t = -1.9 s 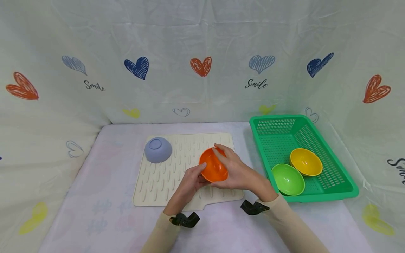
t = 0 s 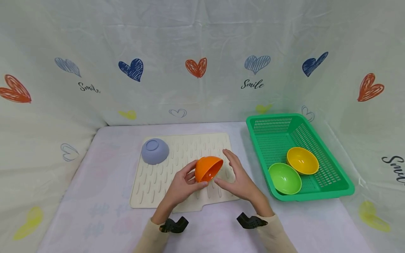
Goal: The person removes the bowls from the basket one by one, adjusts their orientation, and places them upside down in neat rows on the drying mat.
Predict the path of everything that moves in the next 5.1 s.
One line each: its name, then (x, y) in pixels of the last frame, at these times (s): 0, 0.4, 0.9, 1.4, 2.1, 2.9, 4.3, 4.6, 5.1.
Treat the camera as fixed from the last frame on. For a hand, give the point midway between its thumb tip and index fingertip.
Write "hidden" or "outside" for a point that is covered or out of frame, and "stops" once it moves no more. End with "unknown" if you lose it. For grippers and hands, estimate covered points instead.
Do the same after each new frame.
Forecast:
orange bowl: (208, 169) (208, 170) (207, 167) (211, 170) (211, 172) (203, 166) (192, 150) (188, 147) (186, 146)
left hand: (203, 172) (204, 175) (199, 174) (203, 177) (199, 174) (196, 168) (185, 151) (181, 148) (179, 146)
right hand: (217, 165) (220, 164) (217, 162) (210, 168) (211, 173) (205, 166) (193, 150) (189, 147) (186, 146)

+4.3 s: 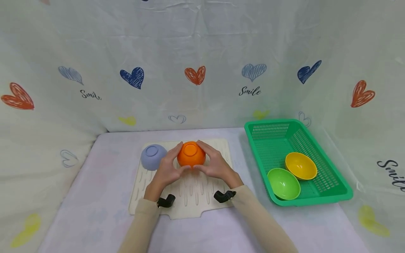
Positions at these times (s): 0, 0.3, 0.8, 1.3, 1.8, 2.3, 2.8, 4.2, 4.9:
left hand: (184, 156) (180, 153) (178, 151) stops
right hand: (192, 155) (188, 152) (186, 151) (184, 150) (184, 151) (185, 152) (185, 153) (185, 153) (194, 152)

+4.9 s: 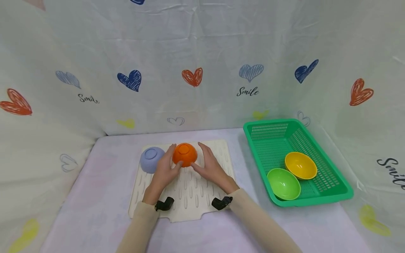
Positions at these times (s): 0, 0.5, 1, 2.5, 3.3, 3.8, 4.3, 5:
yellow bowl: (301, 166) (301, 166) (301, 166) (301, 166) (298, 164) (297, 164) (297, 164) (296, 153)
left hand: (176, 154) (177, 162) (188, 172) (200, 184) (196, 181) (194, 179) (196, 177) (189, 173)
right hand: (193, 154) (216, 162) (259, 167) (302, 157) (299, 163) (298, 165) (298, 165) (298, 153)

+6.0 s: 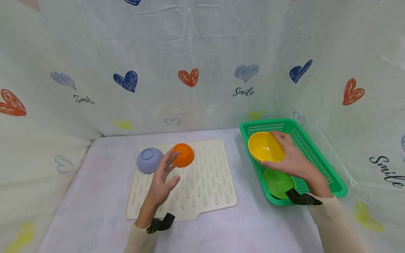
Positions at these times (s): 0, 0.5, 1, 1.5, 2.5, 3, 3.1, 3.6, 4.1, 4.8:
yellow bowl: (266, 148) (244, 153) (224, 157) (213, 163) (209, 165) (207, 165) (207, 165) (206, 165) (199, 161) (197, 159)
left hand: (175, 163) (184, 159) (199, 155) (201, 159) (200, 161) (198, 163) (198, 163) (196, 163) (191, 161) (192, 164)
right hand: (266, 147) (242, 153) (223, 158) (211, 163) (206, 166) (205, 166) (205, 166) (205, 166) (210, 159) (218, 152)

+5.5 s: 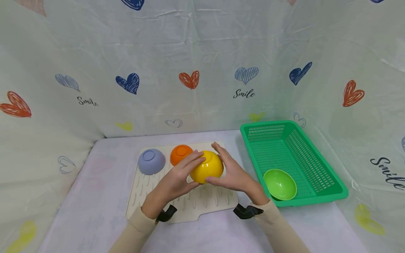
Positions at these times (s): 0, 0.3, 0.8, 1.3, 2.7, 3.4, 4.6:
yellow bowl: (206, 167) (207, 168) (207, 170) (207, 173) (210, 167) (211, 156) (211, 154)
left hand: (201, 174) (202, 175) (203, 178) (198, 176) (202, 168) (202, 157) (201, 153)
right hand: (207, 161) (205, 165) (206, 170) (208, 173) (213, 167) (214, 158) (212, 154)

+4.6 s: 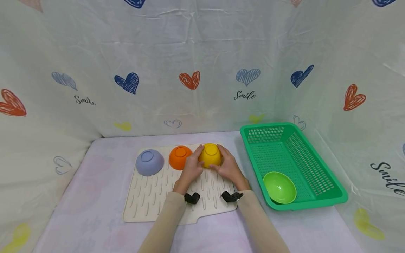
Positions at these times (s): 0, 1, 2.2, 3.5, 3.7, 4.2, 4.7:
left hand: (201, 155) (201, 156) (202, 156) (198, 160) (198, 164) (195, 174) (187, 180)
right hand: (211, 156) (211, 156) (211, 155) (213, 163) (214, 168) (224, 180) (248, 175)

